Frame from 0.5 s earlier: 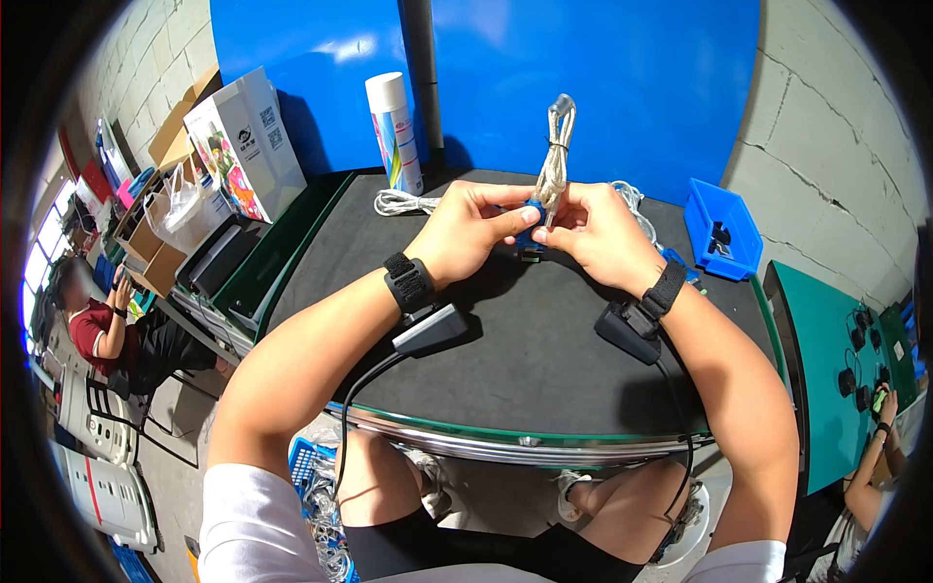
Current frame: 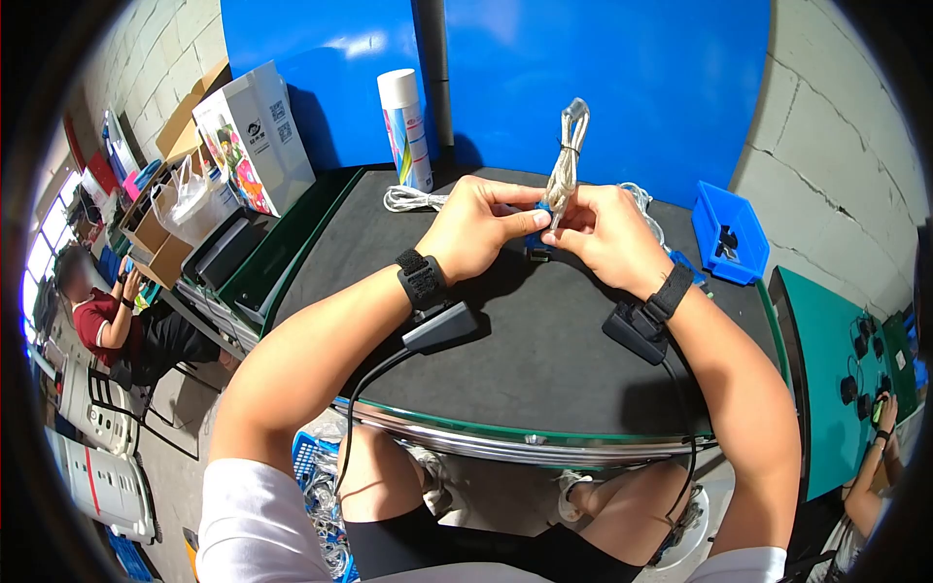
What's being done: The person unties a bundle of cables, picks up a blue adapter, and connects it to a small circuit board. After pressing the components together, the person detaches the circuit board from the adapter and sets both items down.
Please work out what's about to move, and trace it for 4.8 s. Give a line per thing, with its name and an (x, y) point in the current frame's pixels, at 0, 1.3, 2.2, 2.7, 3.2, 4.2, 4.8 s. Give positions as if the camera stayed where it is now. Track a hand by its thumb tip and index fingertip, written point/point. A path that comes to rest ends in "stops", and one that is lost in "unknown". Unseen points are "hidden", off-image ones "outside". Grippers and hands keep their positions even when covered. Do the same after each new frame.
blue adapter with bundled cable: (542, 216) (531, 210) stops
left hand: (550, 218)/(557, 198) (530, 199)/(531, 186) (525, 193)/(516, 192) (523, 187)/(508, 188) (524, 185)/(508, 190) stops
right hand: (548, 236)/(551, 223) (550, 231)/(552, 228) (551, 226)/(549, 227) (554, 210)/(552, 229) (555, 209)/(554, 229) (552, 206)/(558, 233) (548, 216)/(557, 235)

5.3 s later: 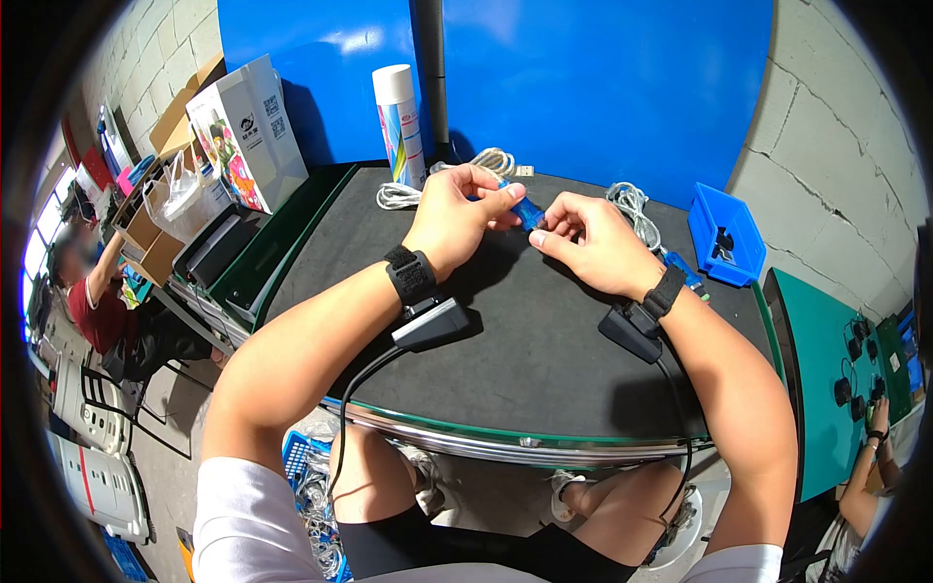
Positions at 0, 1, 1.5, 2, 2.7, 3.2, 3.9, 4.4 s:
blue adapter with bundled cable: (525, 210) (528, 208) (531, 205) (517, 197) (501, 186) (477, 191) (485, 192) (486, 188)
left hand: (522, 186)/(506, 193) (524, 191)/(506, 192) (524, 187)/(508, 188) (498, 172)/(489, 190) (483, 165)/(482, 178) (458, 175)/(456, 187) (490, 188)/(492, 195) (503, 195)/(508, 206)
right hand: (533, 238)/(550, 238) (548, 235)/(555, 229) (555, 232)/(556, 225) (552, 230)/(551, 223) (555, 219)/(554, 195) (551, 223)/(549, 204) (548, 233)/(551, 226) (585, 213)/(600, 215)

